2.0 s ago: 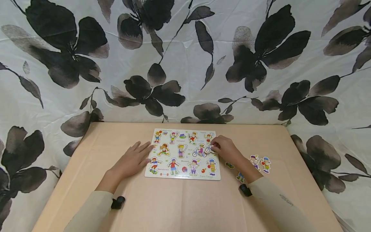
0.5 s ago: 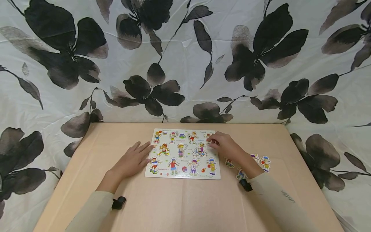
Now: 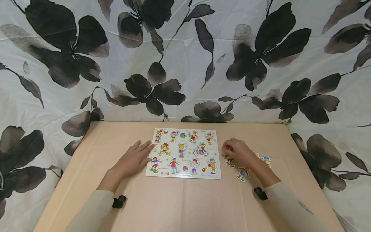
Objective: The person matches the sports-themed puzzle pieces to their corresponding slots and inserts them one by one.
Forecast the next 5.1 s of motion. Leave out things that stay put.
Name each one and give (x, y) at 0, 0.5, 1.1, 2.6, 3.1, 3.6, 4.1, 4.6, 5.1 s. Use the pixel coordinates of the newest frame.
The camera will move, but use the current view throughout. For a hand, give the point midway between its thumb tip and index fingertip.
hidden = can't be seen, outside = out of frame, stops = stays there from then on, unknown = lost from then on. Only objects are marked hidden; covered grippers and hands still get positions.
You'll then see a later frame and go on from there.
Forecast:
skateboarding child puzzle piece: (230, 160) (230, 160) (223, 158) (155, 165) stops
right hand: (222, 151) (226, 159) (221, 155) (155, 165) (152, 165) (157, 159) (183, 154) (213, 154) (237, 165)

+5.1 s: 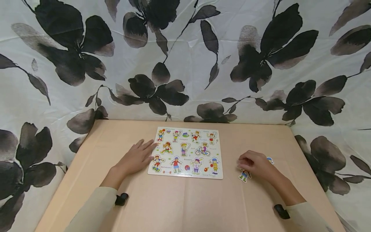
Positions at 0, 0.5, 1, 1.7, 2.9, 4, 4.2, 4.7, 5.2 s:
roller-skating child in blue trousers puzzle piece: (245, 174) (245, 174) (236, 167) (207, 159) (177, 164) stops
right hand: (239, 165) (244, 175) (234, 168) (204, 160) (173, 166) (215, 157) (228, 157) (252, 159) (255, 163)

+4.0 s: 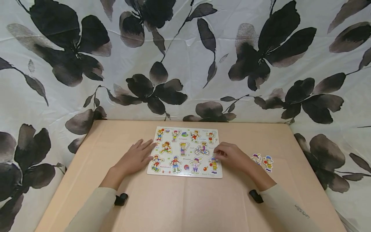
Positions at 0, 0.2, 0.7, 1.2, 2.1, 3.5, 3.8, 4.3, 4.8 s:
child in purple outfit puzzle piece: (257, 160) (257, 160) (257, 160) (256, 162) (236, 157) (196, 165) stops
right hand: (213, 157) (227, 157) (251, 159) (254, 162) (236, 157) (193, 167) (193, 168) (192, 166) (219, 154)

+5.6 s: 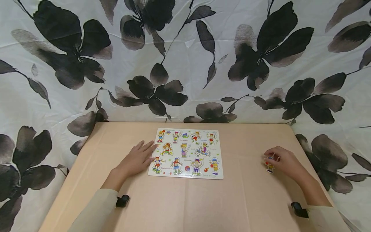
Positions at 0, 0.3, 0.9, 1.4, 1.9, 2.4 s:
table tennis child in yellow puzzle piece: (270, 164) (269, 164) (266, 163) (246, 157) (222, 160) (214, 166)
right hand: (265, 160) (270, 165) (267, 164) (247, 158) (224, 160) (215, 167)

